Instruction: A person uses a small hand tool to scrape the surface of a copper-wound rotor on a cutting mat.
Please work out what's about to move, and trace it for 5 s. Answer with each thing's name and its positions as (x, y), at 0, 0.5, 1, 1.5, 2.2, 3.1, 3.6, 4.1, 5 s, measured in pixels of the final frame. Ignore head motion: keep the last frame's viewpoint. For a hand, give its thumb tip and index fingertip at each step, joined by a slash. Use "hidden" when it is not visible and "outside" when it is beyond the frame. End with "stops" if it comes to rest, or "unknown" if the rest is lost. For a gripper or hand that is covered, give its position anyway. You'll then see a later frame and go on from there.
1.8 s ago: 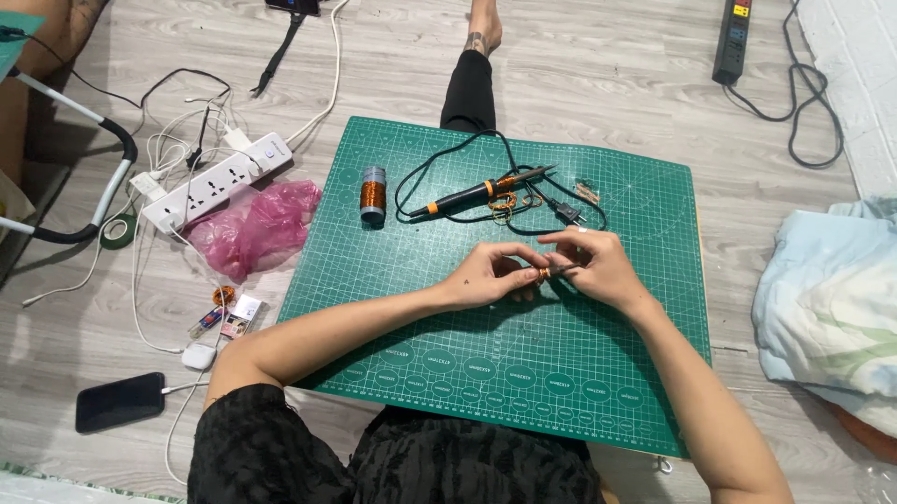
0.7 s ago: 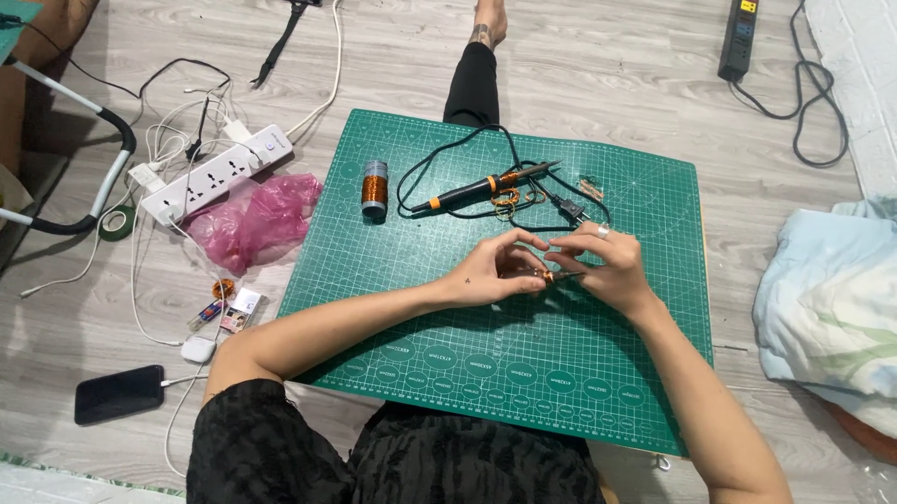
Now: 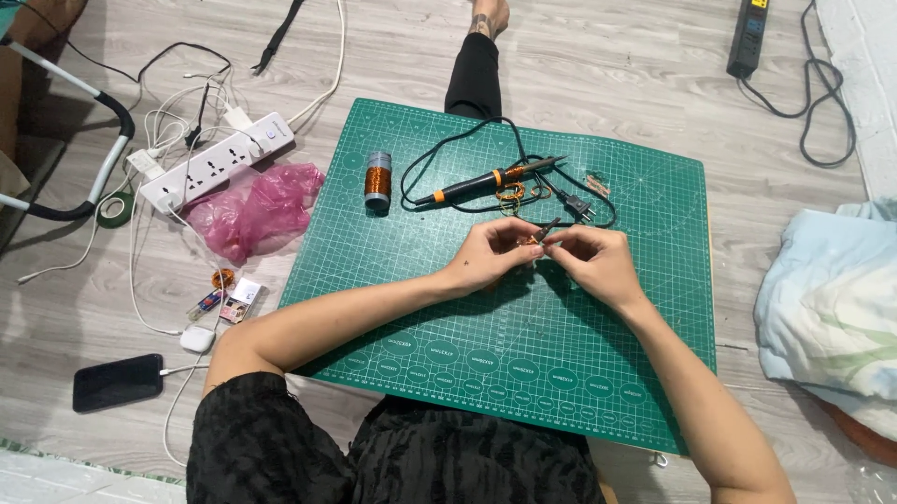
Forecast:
brown pointed tool wound with copper wire: (524, 244) (512, 258) (509, 258) (507, 250) (504, 242) (506, 244) (507, 245) (501, 241) (506, 248)
left hand: (536, 249)/(540, 230) (523, 225)/(534, 222) (518, 221)/(533, 218) (498, 210)/(507, 202) (496, 206)/(505, 198) (497, 207)/(506, 197) (496, 207)/(504, 198) (487, 203)/(495, 194) (501, 209)/(511, 200)
right hand: (551, 251)/(549, 243) (550, 253)/(548, 245) (561, 241)/(561, 228) (528, 302)/(516, 288) (572, 233)/(577, 220) (537, 249)/(535, 247) (540, 258)/(540, 258) (548, 294)/(555, 293) (546, 263)/(547, 262)

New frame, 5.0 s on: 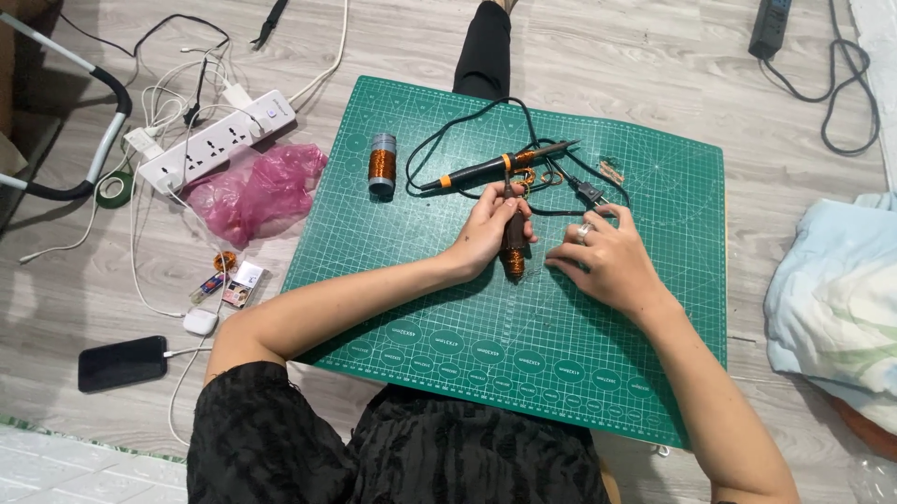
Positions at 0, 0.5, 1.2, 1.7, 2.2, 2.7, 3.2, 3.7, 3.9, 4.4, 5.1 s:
left hand: (508, 198)/(519, 188) (500, 194)/(507, 184) (509, 198)/(518, 188) (510, 199)/(520, 188) (507, 198)/(516, 188) (491, 189)/(495, 180) (501, 190)/(513, 183) (528, 217)/(545, 202) (527, 216)/(544, 202) (523, 215)/(541, 202) (507, 201)/(515, 180)
right hand: (555, 255)/(555, 254) (550, 288)/(540, 296) (616, 218)/(593, 218) (567, 260)/(550, 255) (558, 238)/(560, 238) (535, 306)/(532, 309) (591, 247)/(593, 248) (603, 212)/(611, 256) (618, 208)/(614, 254) (591, 227)/(592, 214) (698, 190)/(682, 235)

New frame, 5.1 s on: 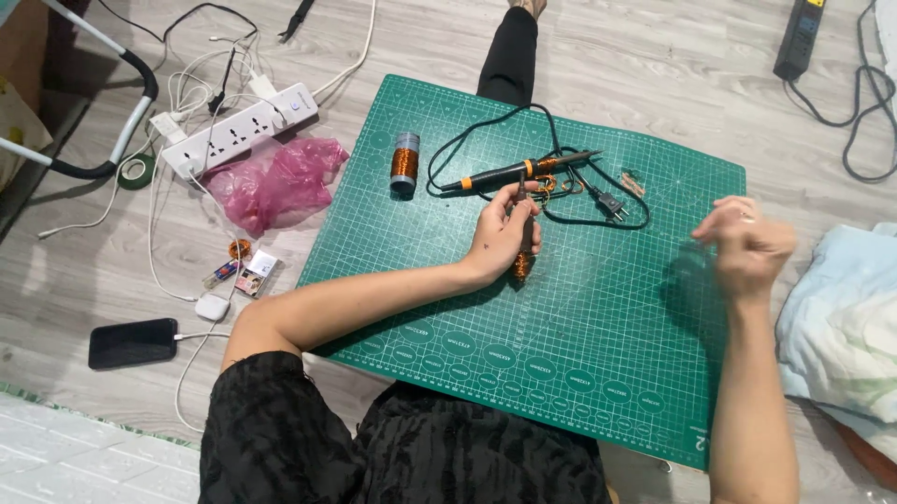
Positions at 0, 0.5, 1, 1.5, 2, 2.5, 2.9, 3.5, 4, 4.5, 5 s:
brown pointed tool wound with copper wire: (523, 242) (516, 244) (527, 247) (531, 257) (546, 280) (531, 282) (535, 279) (540, 264) (539, 244) (548, 284) (539, 273)
left hand: (530, 205)/(539, 184) (529, 210)/(545, 192) (544, 251)/(556, 231) (548, 266)/(563, 239) (545, 284)/(571, 278) (538, 294)/(531, 260) (543, 298)/(538, 270) (544, 273)/(547, 253) (546, 257)/(548, 235) (546, 294)/(557, 277) (548, 287)/(560, 261)
right hand: (726, 206)/(706, 250) (649, 320)/(669, 331) (555, 268)/(558, 260) (552, 269)/(550, 259) (551, 275)/(549, 269) (550, 278)/(545, 272) (550, 275)/(549, 270) (561, 262)/(560, 261) (569, 271)/(558, 261) (576, 264)/(573, 260) (570, 265)/(580, 268)

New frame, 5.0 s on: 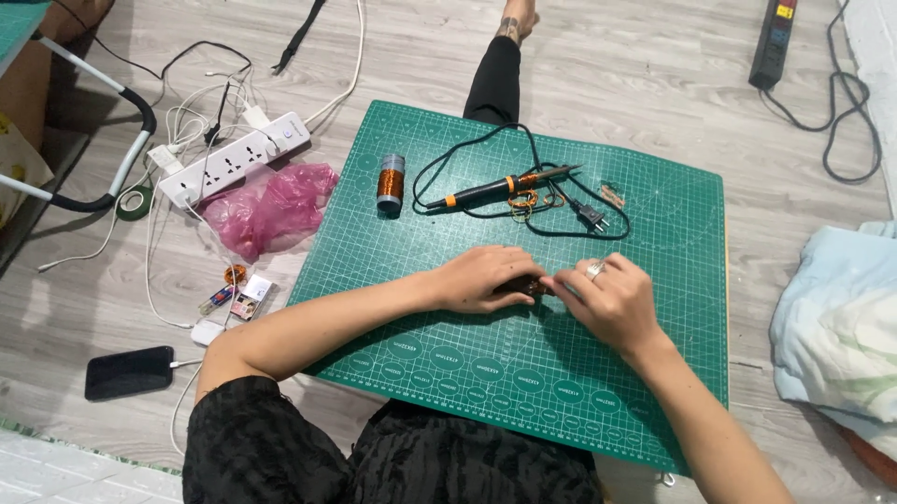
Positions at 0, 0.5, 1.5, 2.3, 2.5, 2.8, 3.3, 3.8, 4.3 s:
brown pointed tool wound with copper wire: (524, 286) (517, 253) (518, 247) (516, 243) (516, 235) (502, 224) (506, 221) (539, 271) (548, 302)
left hand: (532, 298)/(544, 274) (528, 267)/(532, 250) (532, 253)/(530, 239) (530, 245)/(527, 233) (525, 239)/(527, 229) (513, 222)/(515, 215) (514, 218)/(516, 209) (537, 264)/(548, 256) (553, 309)/(571, 277)
right hand: (553, 277)/(563, 279) (549, 280)/(544, 278) (555, 271)/(540, 260) (554, 264)/(540, 256) (554, 263)/(542, 254) (563, 265)/(549, 260) (567, 264)/(550, 259) (574, 257)/(563, 255) (572, 248)/(585, 249)

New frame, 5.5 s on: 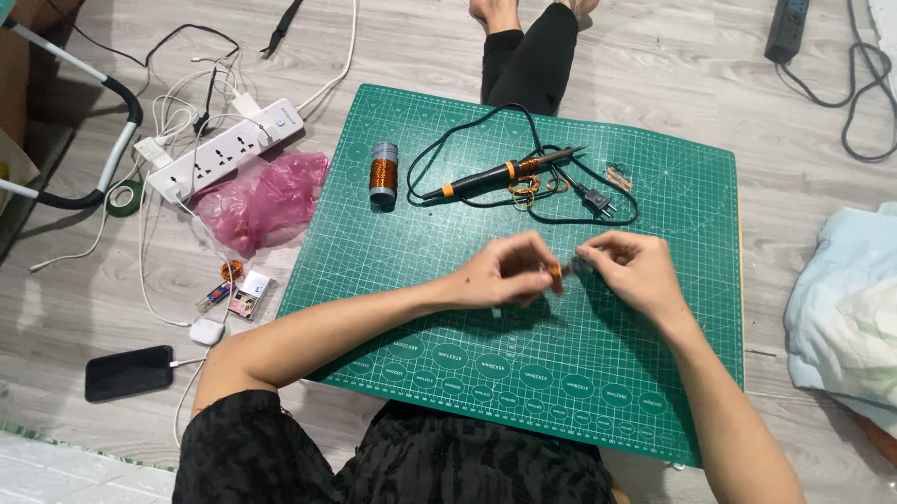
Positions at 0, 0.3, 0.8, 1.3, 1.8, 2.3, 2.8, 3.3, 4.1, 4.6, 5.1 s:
brown pointed tool wound with copper wire: (541, 274) (547, 303) (551, 305) (528, 235) (548, 274) (550, 307) (545, 289) (526, 243) (522, 244) (530, 248) (545, 285)
left hand: (551, 276)/(557, 267) (555, 315)/(565, 302) (559, 323)/(574, 301) (531, 231)/(530, 220) (556, 279)/(559, 265) (559, 320)/(569, 304) (558, 304)/(571, 288) (547, 253)/(545, 230) (544, 252)/(539, 225) (545, 257)/(547, 236) (552, 299)/(561, 261)
right hand: (588, 256)/(581, 252) (580, 246)/(578, 244) (593, 248)/(595, 250) (587, 264)/(581, 265) (584, 258)/(578, 252) (583, 247)/(574, 240) (594, 261)/(589, 265) (571, 266)/(564, 265) (572, 272)/(553, 260) (575, 258)/(559, 247) (571, 256)/(587, 262)

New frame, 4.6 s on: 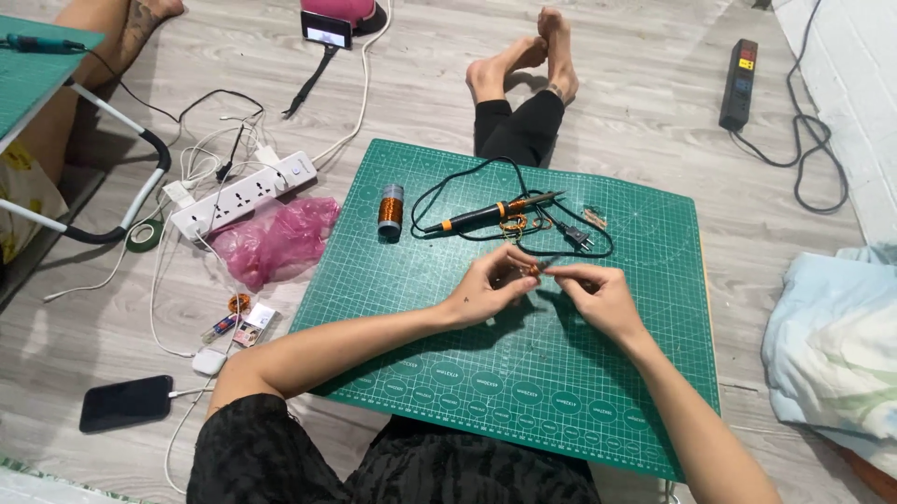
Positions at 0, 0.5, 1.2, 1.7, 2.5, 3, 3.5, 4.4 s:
brown pointed tool wound with copper wire: (520, 272) (534, 304) (525, 277) (524, 283) (503, 281) stops
left hand: (533, 280)/(535, 261) (540, 316)/(548, 282) (535, 284)/(541, 270) (529, 282)/(537, 271) (515, 253)/(533, 250) (512, 241)/(521, 248) (508, 241)/(521, 243) (504, 237)/(515, 239)
right hand: (561, 281)/(546, 271) (557, 279)/(571, 284) (564, 287)/(567, 285) (553, 296)/(542, 291) (553, 283)/(556, 269) (540, 295)/(543, 286) (553, 288)/(537, 290) (513, 307)/(513, 309)

